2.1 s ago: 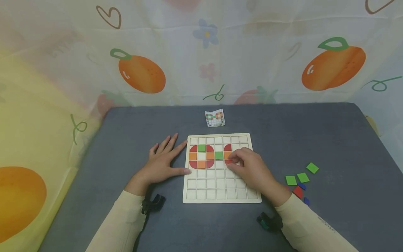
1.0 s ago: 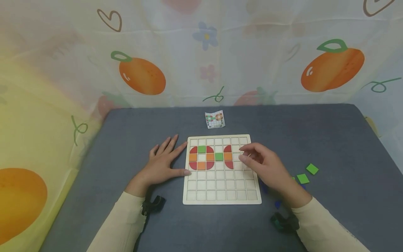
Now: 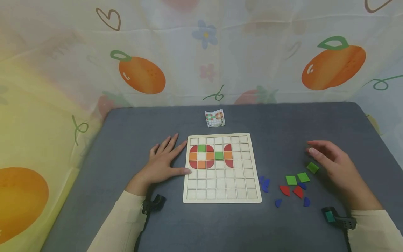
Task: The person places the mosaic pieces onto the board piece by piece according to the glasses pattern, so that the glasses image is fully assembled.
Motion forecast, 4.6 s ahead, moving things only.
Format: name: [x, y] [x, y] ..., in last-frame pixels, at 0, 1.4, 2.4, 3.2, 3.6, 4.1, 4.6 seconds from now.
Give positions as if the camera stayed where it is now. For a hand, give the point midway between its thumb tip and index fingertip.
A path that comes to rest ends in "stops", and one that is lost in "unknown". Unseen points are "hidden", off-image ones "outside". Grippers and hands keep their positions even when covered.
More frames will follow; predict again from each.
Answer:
green square tile: [313, 167] [310, 165] [297, 156] [258, 146] [244, 142] [235, 146] [236, 147]
right hand: [303, 149] [304, 165] [292, 156] [254, 147] [240, 142] [232, 146] [235, 145]

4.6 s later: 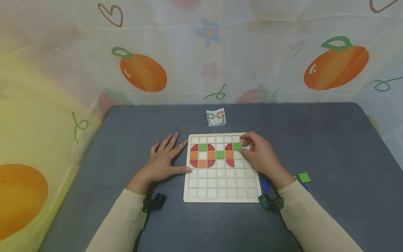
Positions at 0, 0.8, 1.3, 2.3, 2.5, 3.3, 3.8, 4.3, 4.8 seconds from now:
green square tile: [292, 181] [292, 181] [292, 181] [293, 178] [290, 174] [268, 162] [247, 163] [239, 163] [239, 163]
right hand: [236, 144] [252, 135] [276, 144] [282, 174] [281, 174] [265, 162] [244, 163] [236, 162] [238, 159]

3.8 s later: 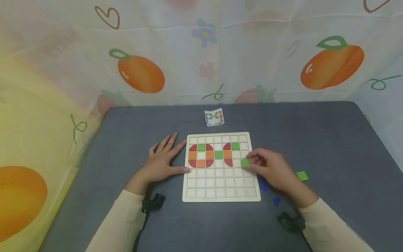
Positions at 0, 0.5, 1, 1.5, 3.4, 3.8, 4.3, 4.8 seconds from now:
red quarter-circle tile: hidden hidden hidden hidden [280, 177] [282, 175] [285, 172] [288, 169]
right hand: [243, 163] [234, 162] [236, 158] [246, 156] [272, 178] [274, 176] [275, 173] [280, 169]

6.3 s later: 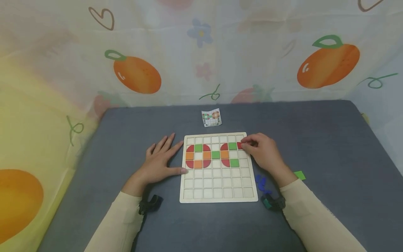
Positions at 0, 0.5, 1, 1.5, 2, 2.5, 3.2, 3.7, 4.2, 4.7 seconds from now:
green square tile: [300, 175] [299, 175] [298, 175] [299, 174] [297, 162] [266, 155] [242, 155] stops
right hand: [238, 144] [247, 143] [287, 165] [292, 174] [287, 162] [263, 154] [240, 153] [243, 147] [272, 148] [283, 177]

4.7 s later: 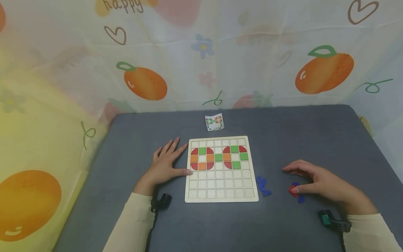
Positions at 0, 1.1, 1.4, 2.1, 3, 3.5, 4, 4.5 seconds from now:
red quarter-circle tile: [292, 190] [284, 177] [284, 178] [270, 172] [246, 163] stops
right hand: [282, 178] [277, 178] [278, 178] [266, 169] [243, 161] [242, 158] [249, 161] [254, 178]

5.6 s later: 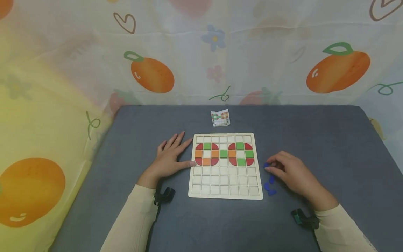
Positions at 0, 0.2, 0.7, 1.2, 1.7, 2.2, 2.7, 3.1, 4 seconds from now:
blue semicircle tile: [267, 165] [263, 161] [223, 172] [201, 173] stops
right hand: [261, 166] [257, 164] [220, 174] [198, 174] [195, 170] [193, 172] [194, 169] [205, 162] [269, 153]

